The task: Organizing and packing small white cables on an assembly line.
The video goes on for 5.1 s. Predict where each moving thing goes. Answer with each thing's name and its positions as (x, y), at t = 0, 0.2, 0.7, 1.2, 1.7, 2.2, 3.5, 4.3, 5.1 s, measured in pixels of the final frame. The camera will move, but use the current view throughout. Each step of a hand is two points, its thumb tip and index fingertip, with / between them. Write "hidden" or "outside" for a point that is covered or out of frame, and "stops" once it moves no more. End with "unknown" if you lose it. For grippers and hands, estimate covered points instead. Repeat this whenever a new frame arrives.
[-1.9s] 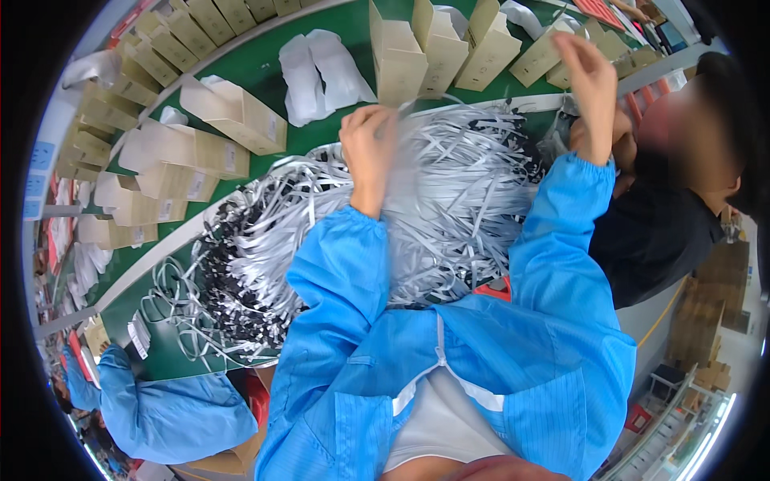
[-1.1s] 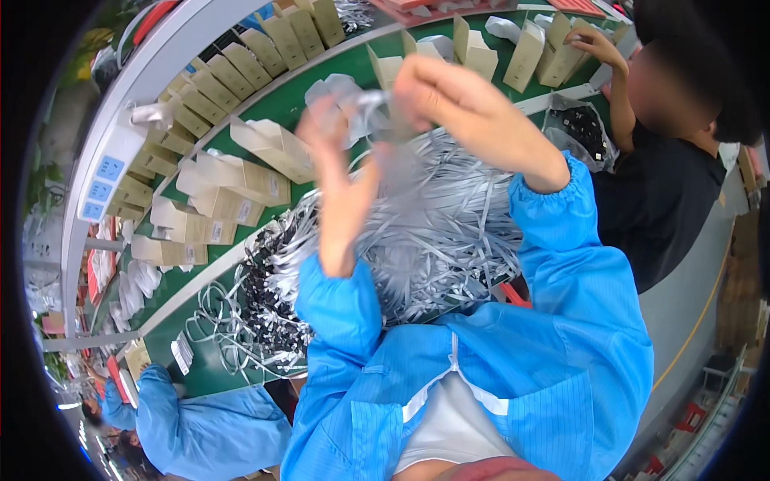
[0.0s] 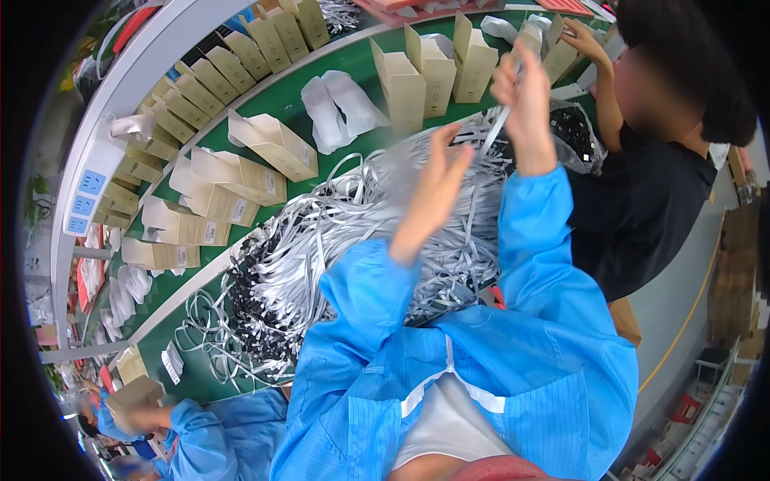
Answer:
white flat cable: (502, 114) (521, 42) hidden hidden hidden hidden hidden hidden hidden
white flat cable: hidden hidden hidden (363, 125) (311, 163) (415, 144) (437, 89) hidden hidden
left hand: (457, 141)/(450, 124) (383, 137)/(383, 132) (369, 167)/(373, 157) (366, 125)/(365, 119) (199, 198)/(193, 187) (409, 169)/(417, 151) (386, 141)/(390, 121) (405, 143)/(407, 137) (366, 132)/(343, 100)
right hand: (523, 43)/(511, 59) outside (490, 15)/(487, 18) (393, 89)/(385, 69) (354, 144)/(356, 158) (410, 72)/(397, 86) (442, 32)/(425, 39) (517, 11)/(501, 11) (433, 63)/(425, 85)

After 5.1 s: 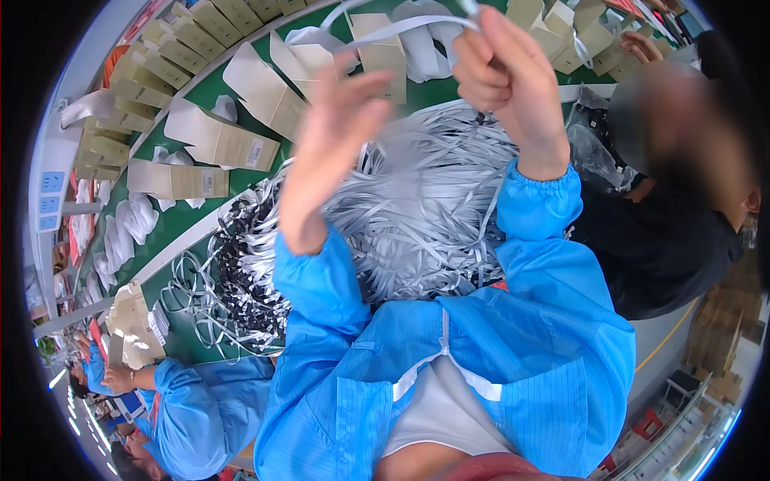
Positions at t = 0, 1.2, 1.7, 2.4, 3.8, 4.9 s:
white flat cable: (403, 24) (430, 91) (606, 47) hidden hidden hidden
white flat cable: hidden hidden hidden hidden (473, 95) (365, 160)
left hand: (386, 102)/(358, 55) (409, 78)/(428, 71) (468, 104)/(488, 116) (464, 120)/(474, 130) (442, 97)/(424, 86) (400, 221)/(337, 65)
right hand: (499, 33)/(481, 59) (424, 25)/(401, 29) (639, 6)/(641, 16) outside/(565, 3) (489, 82)/(484, 86) (391, 180)/(395, 171)

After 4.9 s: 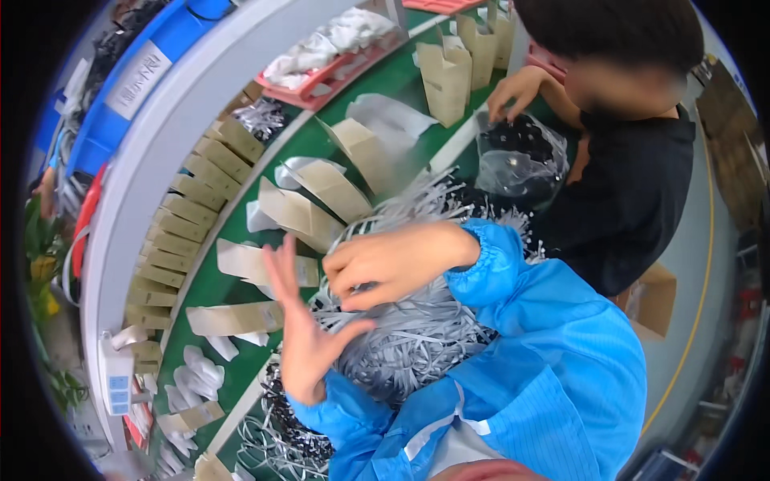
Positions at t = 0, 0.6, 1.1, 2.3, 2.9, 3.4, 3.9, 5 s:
white flat cable: (331, 295) (328, 213) (300, 278) hidden hidden hidden hidden hidden
white flat cable: hidden hidden hidden (313, 268) (298, 277) (279, 289) (256, 315) (290, 274)
left hand: (379, 323)/(281, 242) (307, 240)/(341, 203) (253, 267)/(308, 220) (359, 253)/(358, 248) (243, 293)/(260, 290) (262, 305)/(269, 289) (256, 350)/(180, 335) (271, 282)/(312, 261)
right hand: (353, 300)/(357, 291) (339, 186)/(347, 189) (293, 285)/(265, 263) (390, 92)/(384, 74) (294, 254)/(308, 246) (312, 328)/(271, 288) (307, 274)/(319, 276) (291, 247)/(276, 225)

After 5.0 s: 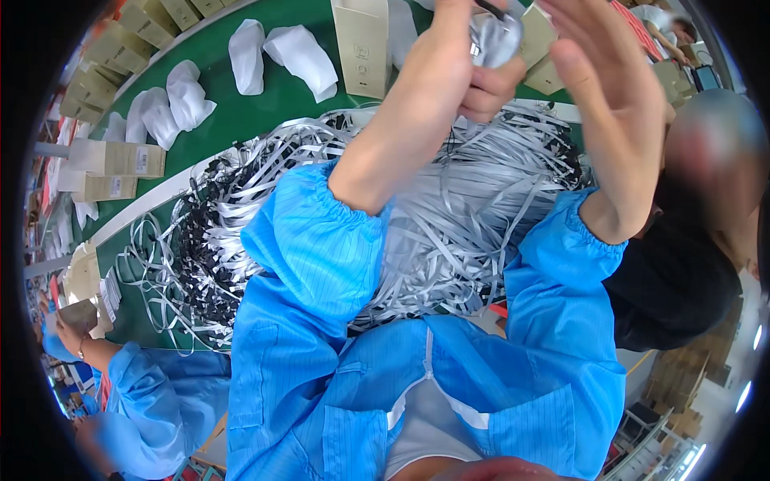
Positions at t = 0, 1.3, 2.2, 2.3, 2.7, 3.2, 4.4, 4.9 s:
white flat cable: hidden (466, 85) outside (591, 3) (564, 60) (487, 48) hidden hidden
white flat cable: hidden hidden hidden hidden hidden hidden (449, 84) (508, 49)
left hand: (449, 16)/(540, 57) (443, 93)/(443, 82) outside outside (505, 146)/(498, 151) outside (418, 92)/(421, 86) (491, 43)/(494, 29)
right hand: (563, 21)/outside (629, 40)/(631, 38) (505, 61)/(474, 25) (672, 85)/(651, 81) (617, 58)/(605, 28) (455, 86)/(458, 74) (623, 23)/(616, 23) (504, 50)/(453, 17)

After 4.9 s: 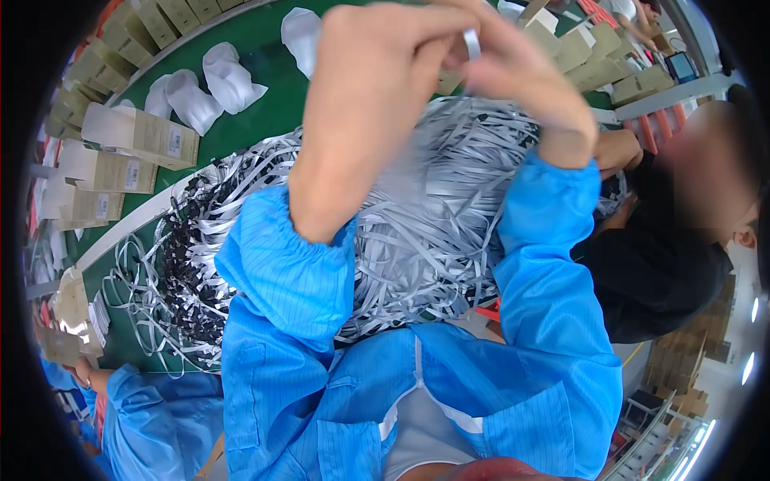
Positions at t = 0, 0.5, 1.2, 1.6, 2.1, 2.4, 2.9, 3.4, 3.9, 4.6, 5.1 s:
white flat cable: (472, 44) (534, 76) (385, 70) (419, 65) (449, 57) (477, 100) (548, 76) (632, 33) hidden hidden hidden
white flat cable: hidden hidden hidden hidden hidden hidden hidden hidden hidden (442, 86) (509, 38)
left hand: (455, 39)/(458, 27) (464, 88)/(453, 86) outside/(399, 3) outside (443, 20)/(449, 44) (462, 42)/(485, 53) (471, 48)/(503, 63) (462, 38)/(499, 79) (459, 35)/(494, 86) (416, 96)/(409, 85) (480, 77)/(474, 48)
right hand: (467, 44)/(419, 19) (624, 9)/(624, 33) (419, 59)/(410, 71) (447, 26)/(452, 41) (417, 64)/(429, 50) (459, 6)/(446, 30) (622, 27)/(590, 46) (672, 24)/(655, 20) (614, 20)/(601, 26) (463, 71)/(461, 65) outside

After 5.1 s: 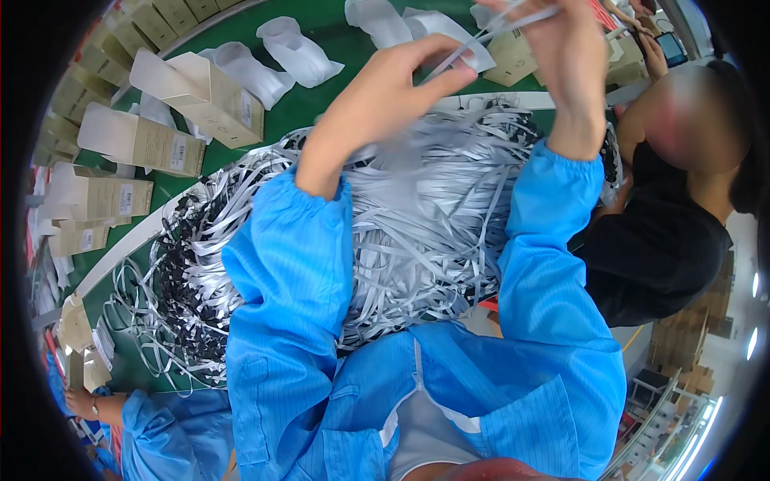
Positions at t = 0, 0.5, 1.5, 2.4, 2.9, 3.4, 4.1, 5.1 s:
white flat cable: (487, 34) (460, 51) (590, 54) hidden hidden hidden hidden hidden
white flat cable: hidden hidden (402, 80) (402, 80) (402, 80) (402, 80) (404, 78) (302, 131)
left hand: (462, 75)/(454, 46) (404, 52)/(402, 79) (404, 435)/(388, 359) (157, 297)/(158, 304) (136, 365)/(134, 347) (214, 306)/(213, 291) (468, 278)/(451, 267) (335, 13)/(366, 59)
right hand: outside (518, 5)/(513, 2) (620, 3)/(625, 25) (592, 11)/(583, 12) (610, 25)/(601, 33) (511, 92)/(518, 114) (434, 72)/(436, 61) outside

